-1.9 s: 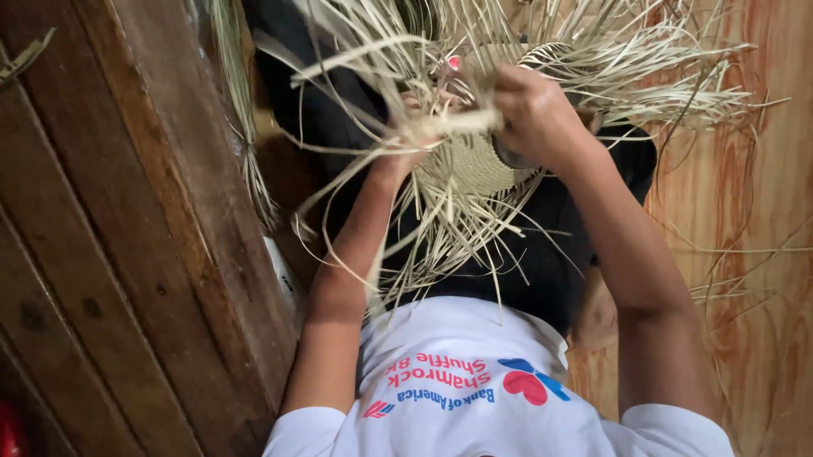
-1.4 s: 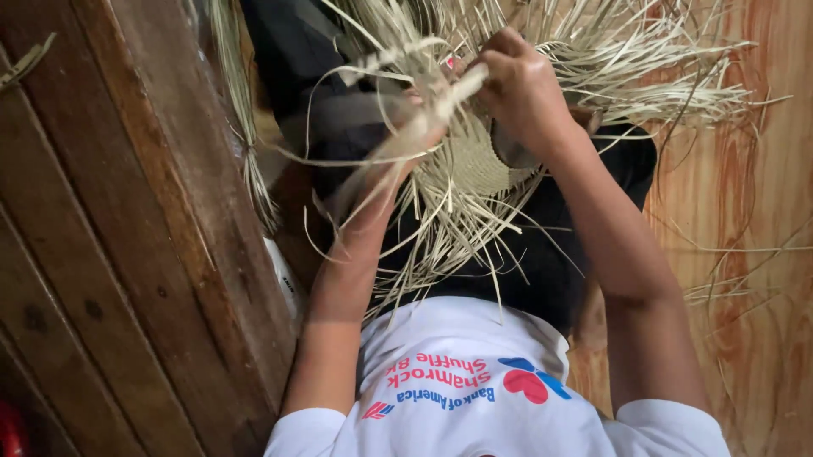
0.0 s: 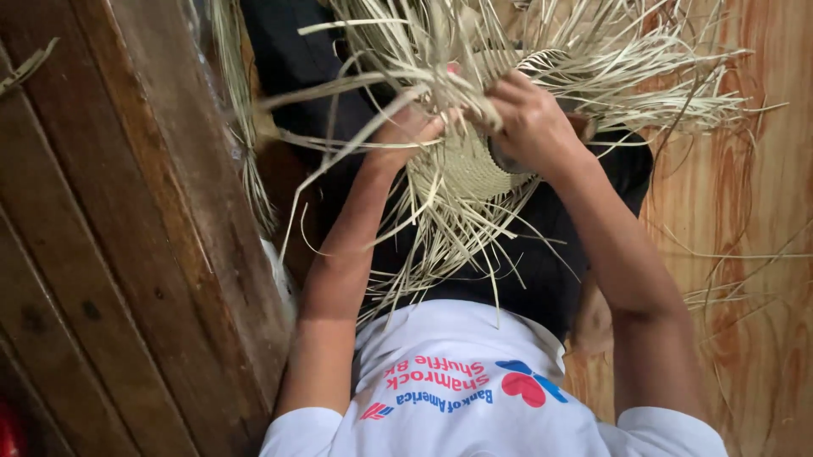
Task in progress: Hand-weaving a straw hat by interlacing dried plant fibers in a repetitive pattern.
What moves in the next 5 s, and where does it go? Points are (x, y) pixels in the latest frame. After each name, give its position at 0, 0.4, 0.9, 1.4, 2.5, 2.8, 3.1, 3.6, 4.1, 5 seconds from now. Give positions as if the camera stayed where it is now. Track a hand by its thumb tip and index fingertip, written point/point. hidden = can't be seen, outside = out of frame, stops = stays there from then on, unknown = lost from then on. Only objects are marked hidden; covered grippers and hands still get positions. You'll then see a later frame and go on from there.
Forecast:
partly woven straw hat with loose fibers: (480, 135) (479, 133) (482, 131) (482, 129) (490, 137) (491, 135) stops
left hand: (434, 125)/(438, 108) (436, 123)/(453, 110) (410, 108)/(436, 84) (458, 105)/(459, 100) (469, 116)/(475, 111) (475, 120)/(479, 106) (485, 120)/(489, 102) (479, 117)/(482, 105) stops
right hand: (471, 116)/(476, 112) (484, 123)/(473, 114) (480, 102)/(478, 91) (512, 127)/(498, 119) (491, 81)/(487, 67) (494, 87)/(492, 79) (496, 94)/(497, 87) (497, 85)/(501, 81) (494, 78)/(501, 74) (495, 81)/(506, 79)

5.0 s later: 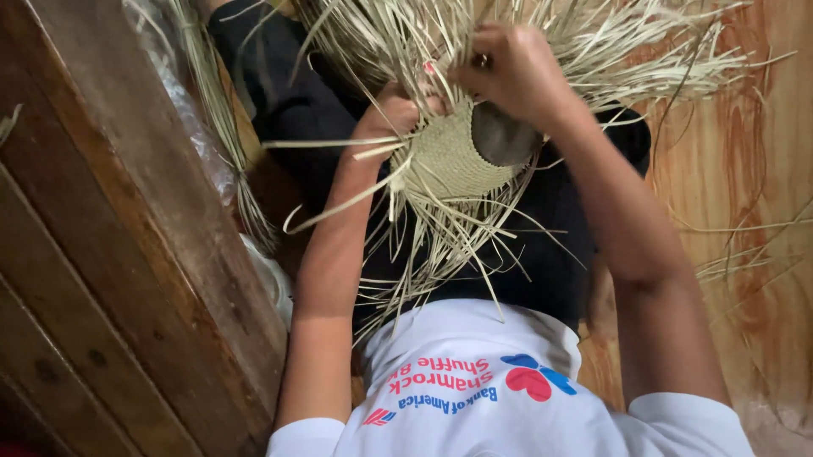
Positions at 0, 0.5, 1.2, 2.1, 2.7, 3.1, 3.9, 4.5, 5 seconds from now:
left hand: (445, 108)/(450, 94) (444, 108)/(449, 89) (443, 105)/(444, 100) (438, 106)/(442, 98) (453, 113)/(456, 102) (440, 118)/(446, 95) (451, 109)/(447, 106) stops
right hand: (455, 70)/(465, 65) (464, 81)/(450, 59) (448, 58)/(458, 25) (471, 151)/(462, 121) (460, 110)/(464, 99) (456, 101)/(457, 86) (470, 140)/(469, 137) (469, 120)/(463, 115) (467, 100)/(465, 100)

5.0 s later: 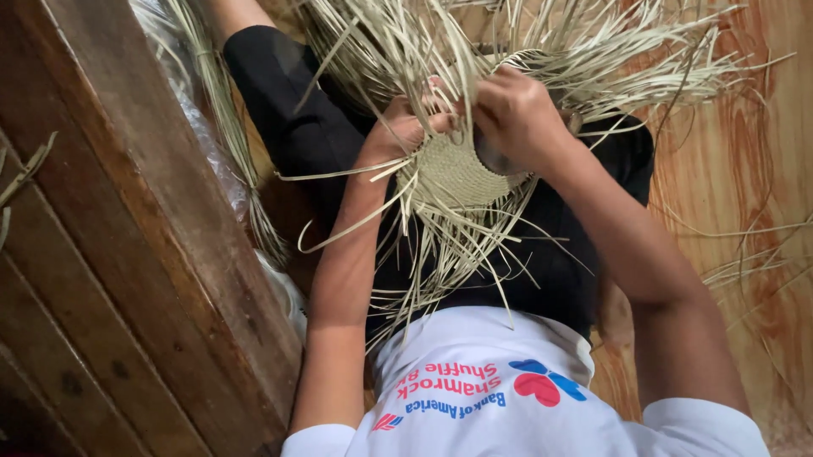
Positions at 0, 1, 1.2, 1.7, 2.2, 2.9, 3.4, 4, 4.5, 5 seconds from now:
partly woven straw hat with loose fibers: (470, 132) (470, 129) (474, 131) (470, 133) (472, 134) (461, 134) (452, 123) (448, 122) (460, 128) (465, 130)
left hand: (452, 124)/(455, 115) (448, 120)/(451, 112) (456, 125)/(455, 115) (452, 119)/(442, 122) (460, 122)/(460, 117) (433, 111)/(427, 102) (428, 110)/(408, 116) (412, 129)/(403, 131) (406, 141)/(408, 142) (445, 118)/(439, 102)
right hand: (472, 106)/(470, 106) (485, 156)/(481, 144) (486, 162)/(489, 150) (486, 124)/(480, 119) (469, 43)/(476, 44) (469, 199)/(455, 193) (439, 119)/(404, 107) (441, 193)/(463, 177) (461, 228)/(469, 226) (484, 95)/(480, 92)

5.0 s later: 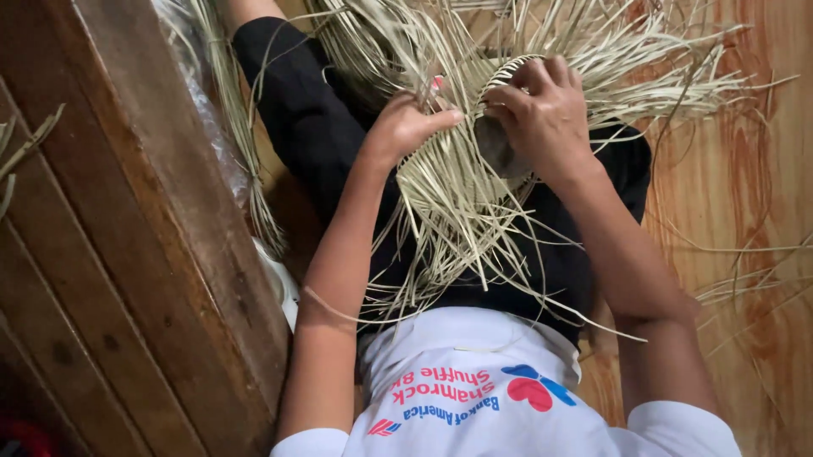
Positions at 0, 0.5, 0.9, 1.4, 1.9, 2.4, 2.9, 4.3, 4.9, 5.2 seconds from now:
partly woven straw hat with loose fibers: (473, 132) (471, 132) (473, 134) (476, 135) (477, 132) (467, 111) (459, 106) (448, 108) (461, 109) (472, 123)
left hand: (454, 119)/(448, 103) (462, 115)/(448, 129) (467, 117)/(463, 117) (464, 110)/(446, 131) (470, 113)/(456, 123) (450, 88)/(443, 85) (419, 66)/(411, 64) (589, 284)/(615, 253) (580, 239)/(580, 236) (587, 252)/(586, 248)
right hand: (494, 99)/(491, 96) (484, 143)/(487, 144) (476, 156)/(480, 179) (477, 149)/(477, 160) (488, 147)/(486, 161) (585, 203)/(577, 216) (600, 205)/(592, 216) (603, 265)/(607, 239) (602, 255)/(598, 248) (610, 265)/(605, 259)

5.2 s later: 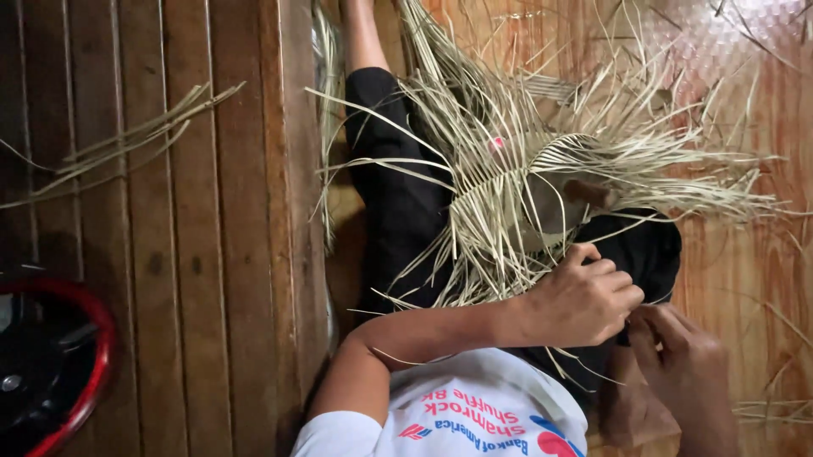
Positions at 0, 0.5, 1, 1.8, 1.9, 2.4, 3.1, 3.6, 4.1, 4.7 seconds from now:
partly woven straw hat with loose fibers: (523, 180) (532, 190) (555, 194) (548, 196) (547, 192) (501, 176) (498, 179) (500, 180) (492, 175) (482, 177)
left hand: (620, 305)/(621, 301) (613, 294)/(617, 290) (616, 305)/(609, 311) (626, 317)/(629, 327) (620, 325)/(621, 331) (502, 441)/(540, 446) (447, 199)/(432, 197) (448, 183)/(442, 197) (413, 171)/(419, 194) (406, 196)/(407, 194)
right hand: (640, 325)/(636, 319) (628, 307)/(636, 313) (608, 312)/(612, 317) (648, 270)/(634, 263) (665, 259)/(664, 240) (605, 204)/(593, 182) (501, 226)/(497, 227) (488, 169)/(482, 169) (453, 191)/(441, 187) (435, 198)/(436, 196)

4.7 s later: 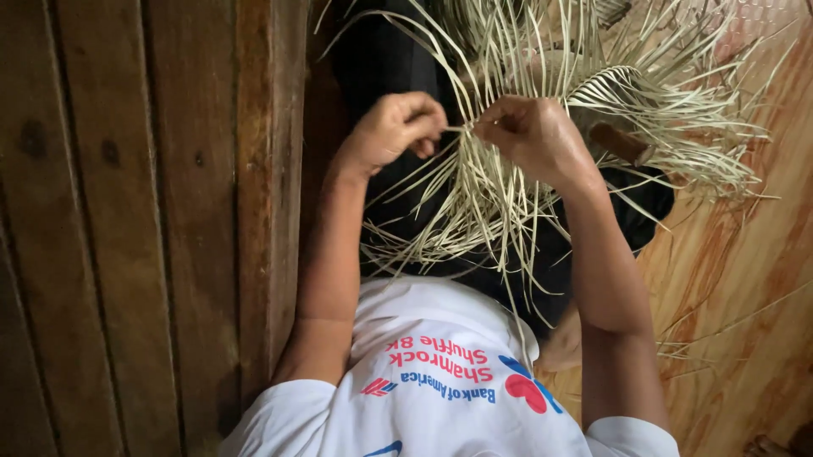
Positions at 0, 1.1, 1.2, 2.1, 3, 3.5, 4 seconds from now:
left hand: (444, 123)/(444, 121) (455, 119)/(439, 109) (456, 120)/(433, 108) (457, 119)/(436, 109) (469, 130)/(477, 126) (458, 127)/(464, 133) (457, 127)/(459, 134)
right hand: (482, 134)/(482, 131) (511, 96)/(513, 98) (503, 103)/(510, 99) (486, 111)/(497, 108) (489, 119)/(498, 119) outside unknown

